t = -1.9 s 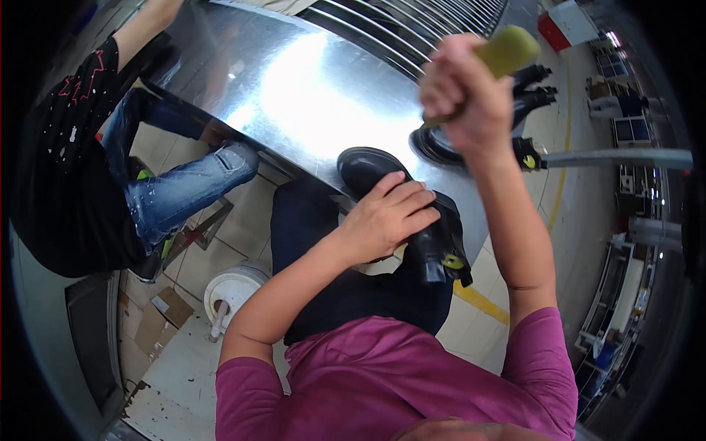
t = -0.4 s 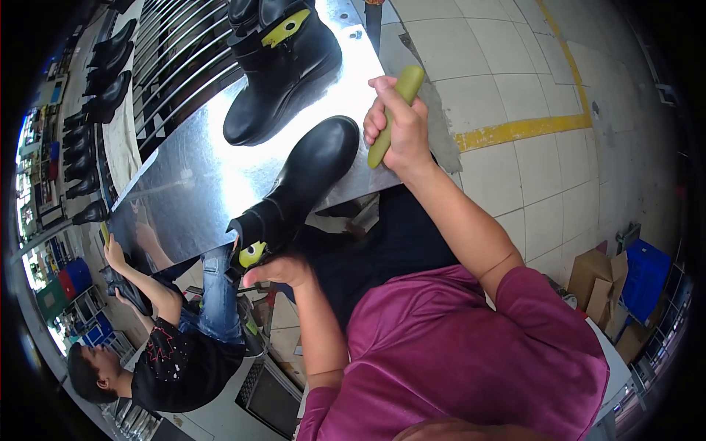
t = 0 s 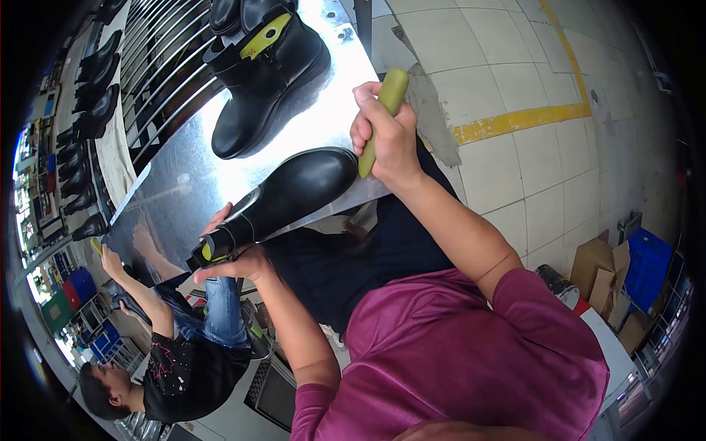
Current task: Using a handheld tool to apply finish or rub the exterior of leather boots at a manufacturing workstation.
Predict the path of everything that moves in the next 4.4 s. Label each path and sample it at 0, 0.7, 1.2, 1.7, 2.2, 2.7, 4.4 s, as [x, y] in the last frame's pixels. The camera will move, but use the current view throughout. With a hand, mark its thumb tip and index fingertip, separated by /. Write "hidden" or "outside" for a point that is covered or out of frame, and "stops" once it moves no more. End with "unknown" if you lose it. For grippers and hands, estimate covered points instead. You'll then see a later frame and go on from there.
olive-green handheld rubbing tool: [382, 121] [372, 98] [379, 110] [287, 197] [251, 282] [397, 133] [304, 119]
black leather elastic-sided ankle boot: [281, 202] [293, 203] [296, 204] [253, 209] [253, 191] [269, 200] [251, 216]
left hand: [195, 279]/[217, 214] [295, 263]/[254, 223] [294, 249]/[259, 222] [249, 246]/[226, 219] [222, 237]/[219, 213] [230, 256]/[225, 255] [325, 231]/[300, 211]
right hand: [360, 91]/[357, 94] [356, 68]/[344, 98] [383, 80]/[358, 107] [246, 193]/[271, 168] [235, 278]/[247, 262] [358, 136]/[353, 105] [273, 110]/[282, 116]

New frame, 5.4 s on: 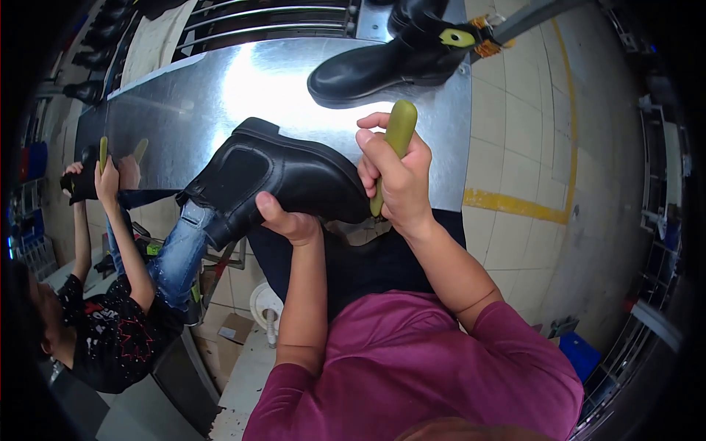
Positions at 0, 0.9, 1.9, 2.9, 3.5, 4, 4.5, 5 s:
olive-green handheld rubbing tool: [392, 154] [222, 91] [236, 64] hidden [270, 268] [291, 285] [403, 237] [478, 221]
black leather elastic-sided ankle boot: [276, 180] [296, 174] [287, 179] [257, 290] outside hidden hidden hidden
black leather ankle boot with zipper: [392, 66] [392, 66] [392, 66] [392, 66] [392, 66] [392, 66] [392, 66] [353, 138]
left hand: [260, 196]/[258, 153] [298, 195]/[281, 168] [256, 171]/[253, 160] [335, 348]/[220, 325] outside outside [359, 101]/[339, 44] [338, 99]/[337, 106]
right hand: [363, 133]/[359, 125] [189, 98]/[204, 92] [208, 76]/[223, 83] [284, 222]/[263, 180] [270, 283]/[255, 277] [290, 297]/[277, 282] [387, 256]/[380, 224] [462, 211]/[456, 184]

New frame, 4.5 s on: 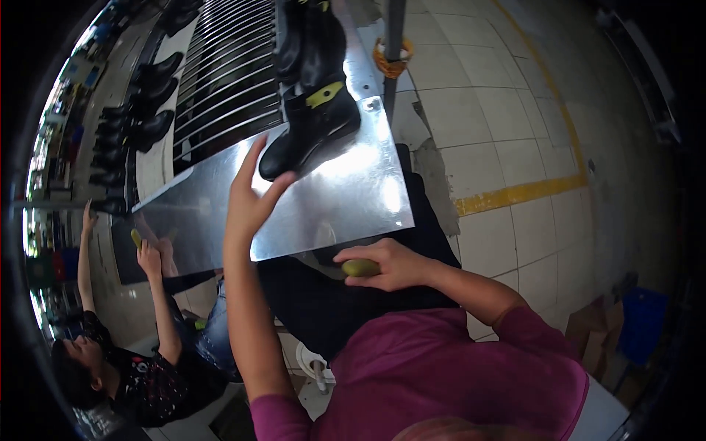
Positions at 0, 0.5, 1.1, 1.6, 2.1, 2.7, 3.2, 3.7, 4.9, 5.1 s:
olive-green handheld rubbing tool: [361, 268] [431, 231] [310, 112] [306, 129] [314, 176] [347, 300] [316, 211] [300, 209] [360, 181] [369, 183]
black leather ankle boot with zipper: [312, 129] [305, 202] [298, 210] [299, 212] [300, 213] [272, 268] [294, 291] [298, 294] [299, 251] [297, 248]
left hand: [288, 178]/[262, 141] [279, 180]/[286, 183] [267, 211]/[286, 208] [272, 212]/[289, 211] [268, 211]/[287, 211] [265, 288]/[250, 275] [309, 301]/[276, 294] [306, 303]/[281, 299] [312, 269]/[279, 248] [311, 262]/[281, 243]
right hand: [351, 286]/[338, 263] [410, 228]/[402, 206] [289, 91]/[295, 101] [283, 116]/[289, 120] [296, 166]/[301, 172] [322, 313]/[308, 299] [295, 198]/[290, 212] [279, 200]/[281, 213] [347, 156]/[343, 176] [354, 157]/[351, 173]

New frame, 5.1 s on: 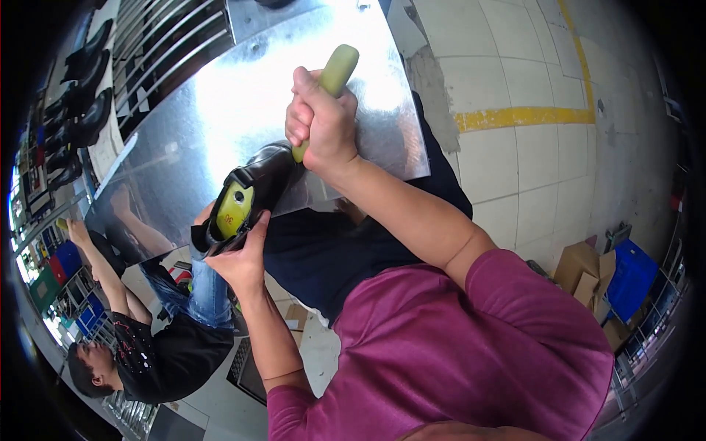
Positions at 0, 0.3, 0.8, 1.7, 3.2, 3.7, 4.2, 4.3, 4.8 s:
olive-green handheld rubbing tool: [325, 99] [329, 79] [268, 87] [150, 164] [375, 81] [397, 125] [356, 84] [344, 69] [278, 77]
black leather ankle boot with zipper: [245, 198] [257, 188] [261, 194] [259, 185] [237, 140] [259, 151] [262, 172] [269, 172] [261, 173]
left hand: [264, 213]/[224, 197] [265, 213]/[250, 190] [292, 229]/[271, 205] [303, 212]/[286, 202] [297, 206]/[279, 177] [150, 199]/[172, 148] [174, 220]/[198, 170] [187, 204]/[203, 169] [185, 205]/[215, 159]
right hand: [297, 67]/[298, 89] [289, 61]/[298, 78] [227, 100]/[242, 103] [144, 181]/[155, 170] [332, 59]/[336, 49] [376, 85]/[373, 90] [333, 54]/[336, 59] [314, 50]/[318, 55] [251, 77]/[259, 77]

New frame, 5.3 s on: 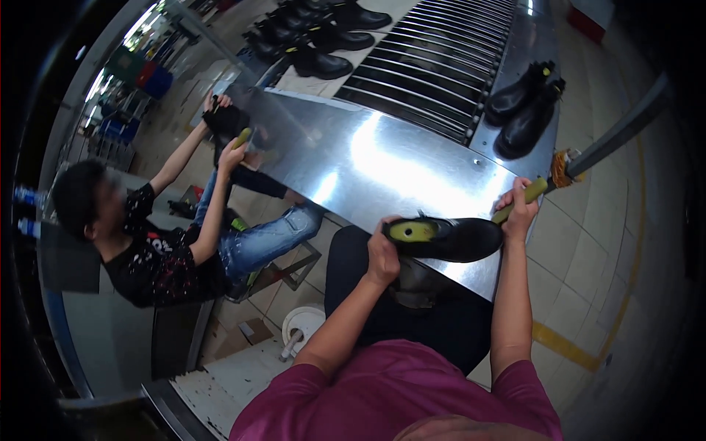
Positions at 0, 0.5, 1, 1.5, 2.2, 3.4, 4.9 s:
olive-green handheld rubbing tool: [522, 198] [522, 192] [527, 193] [517, 202] [511, 202] [515, 199] [483, 203]
black leather ankle boot with zipper: [441, 238] [429, 255] outside hidden hidden hidden hidden
black leather elastic-sided ankle boot: [529, 119] [529, 119] [529, 119] [529, 119] [529, 119] [443, 190] [423, 212]
left hand: [397, 240]/[396, 222] [420, 270]/[404, 249] outside outside [251, 287]/[225, 275] [425, 171]/[420, 167] [419, 214]/[409, 205]
right hand: [517, 178]/[515, 178] [516, 170]/[516, 169] [521, 173]/[519, 170] [512, 182]/[512, 181] [504, 186]/[504, 185] [512, 180]/[511, 180] [477, 186]/[473, 200]

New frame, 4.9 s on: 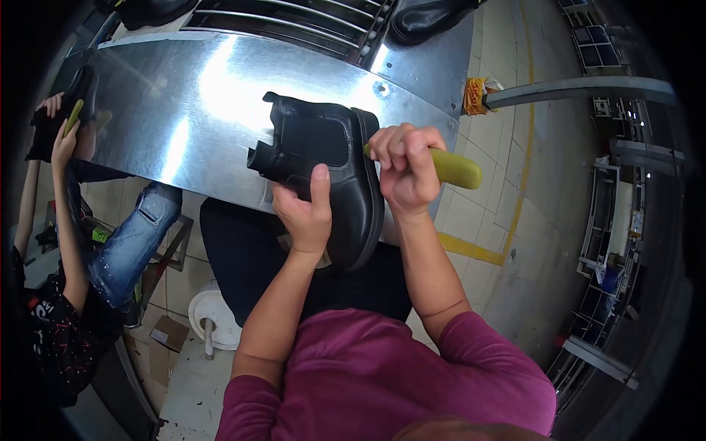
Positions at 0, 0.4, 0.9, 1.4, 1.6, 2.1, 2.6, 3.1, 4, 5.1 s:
olive-green handheld rubbing tool: [428, 162] [413, 129] [374, 322] [345, 331] [376, 305] [408, 204] [384, 188] [316, 144] [422, 120] [437, 167]
black leather elastic-sided ankle boot: [329, 171] [327, 177] [328, 175] [328, 184] [314, 189] [278, 252] [277, 248] [271, 240] [351, 138] [340, 202]
left hand: [319, 171]/[301, 158] [320, 164]/[303, 154] [327, 160]/[304, 152] [324, 154]/[300, 145] [306, 172]/[289, 156] [269, 262]/[243, 227] [282, 259]/[249, 227] [273, 249]/[247, 219] [356, 164]/[361, 117] [320, 237]/[346, 209]
right hand: [420, 140]/[409, 155] [402, 108]/[400, 131] [327, 294]/[351, 289] [318, 320]/[325, 312] [347, 299]/[346, 287] [408, 173]/[387, 180] [364, 164]/[355, 168] [290, 122]/[295, 139] [407, 105]/[402, 106] [417, 144]/[406, 145]

